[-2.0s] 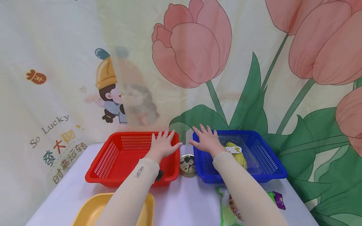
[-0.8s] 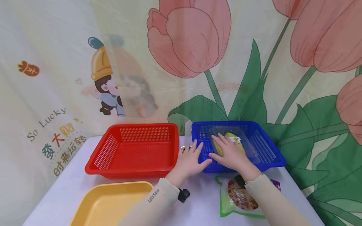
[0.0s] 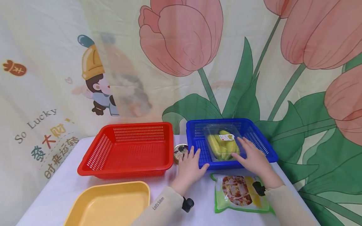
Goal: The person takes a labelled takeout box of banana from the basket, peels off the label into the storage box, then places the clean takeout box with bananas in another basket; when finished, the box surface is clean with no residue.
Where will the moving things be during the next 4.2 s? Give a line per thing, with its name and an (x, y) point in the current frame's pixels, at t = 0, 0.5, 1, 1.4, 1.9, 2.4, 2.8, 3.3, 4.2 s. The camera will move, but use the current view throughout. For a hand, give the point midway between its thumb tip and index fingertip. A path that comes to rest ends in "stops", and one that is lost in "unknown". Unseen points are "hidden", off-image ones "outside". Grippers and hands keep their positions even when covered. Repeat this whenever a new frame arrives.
white banana label sticker: (227, 137) (227, 137) (227, 137) (226, 136) (222, 135) (219, 135) stops
right hand: (235, 146) (241, 146) (239, 146) (239, 145) (236, 142) (232, 142) (231, 142) (231, 141) (237, 137)

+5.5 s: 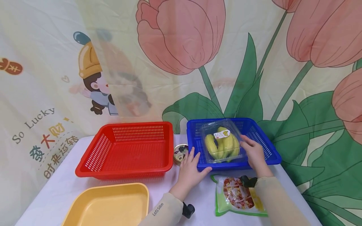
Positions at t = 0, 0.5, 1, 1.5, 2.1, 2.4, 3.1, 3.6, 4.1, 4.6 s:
clear plastic box of bananas: (222, 141) (223, 139) (225, 136) (225, 138) (222, 144) (221, 144) (216, 143) (216, 144) (217, 148) (217, 151)
white banana label sticker: (222, 134) (223, 132) (226, 127) (225, 128) (221, 134) (220, 135) (215, 133) (215, 133) (218, 137) (218, 140)
left hand: (205, 160) (204, 158) (202, 139) (201, 122) (201, 125) (200, 125) (194, 126) (193, 126) (193, 132) (190, 137)
right hand: (242, 138) (245, 137) (250, 133) (250, 132) (247, 136) (247, 135) (250, 135) (237, 138) (240, 139) (240, 138)

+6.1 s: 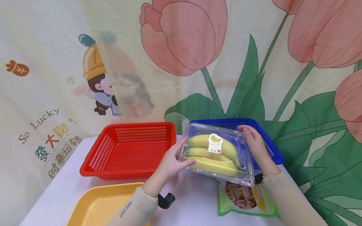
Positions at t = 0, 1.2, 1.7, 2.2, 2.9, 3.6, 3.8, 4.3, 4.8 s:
clear plastic box of bananas: (215, 153) (198, 190) (194, 205) (191, 211) stops
white banana label sticker: (215, 144) (197, 181) (193, 202) (192, 210) (192, 208) stops
left hand: (191, 149) (172, 196) unknown
right hand: (240, 128) (216, 167) (211, 186) (207, 193) (206, 193) (202, 190) (197, 197) (196, 203) (195, 207)

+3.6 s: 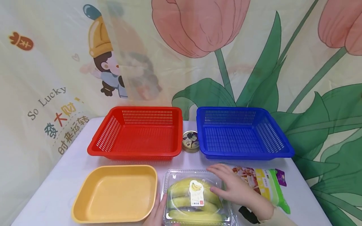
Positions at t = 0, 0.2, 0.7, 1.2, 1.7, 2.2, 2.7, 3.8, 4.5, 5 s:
white banana label sticker: (197, 193) (197, 193) (197, 193) (197, 193) (197, 193) (197, 193) (196, 193) (196, 192) (188, 190) (150, 175)
right hand: (207, 179) (203, 186) (201, 192) (200, 195) (198, 194) (197, 196) (198, 196) (198, 192) (190, 188) (152, 171)

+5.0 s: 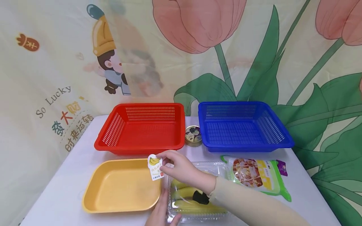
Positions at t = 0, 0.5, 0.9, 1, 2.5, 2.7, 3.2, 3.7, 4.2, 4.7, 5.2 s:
white banana label sticker: (156, 167) (131, 166) (117, 172) (113, 172) (120, 188) (120, 190) (122, 188) (123, 185) stops
right hand: (157, 163) (131, 163) (117, 169) (114, 168) (117, 188) (118, 188) (118, 188) (116, 186) (103, 183) (115, 165) (168, 149)

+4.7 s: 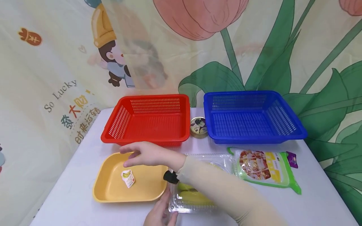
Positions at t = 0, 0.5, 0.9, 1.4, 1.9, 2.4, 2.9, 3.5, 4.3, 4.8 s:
clear plastic box of bananas: (205, 182) (205, 182) (205, 182) (205, 182) (205, 182) (205, 182) (210, 183) (188, 152) (152, 112) (151, 116)
left hand: (174, 201) (174, 200) (177, 196) (176, 195) (176, 197) (179, 195) (180, 198) (153, 172) (124, 117) (127, 118)
right hand: (120, 160) (171, 144) (214, 154) (233, 181) (230, 192) (228, 194) (235, 195) (215, 163) (169, 113) (165, 116)

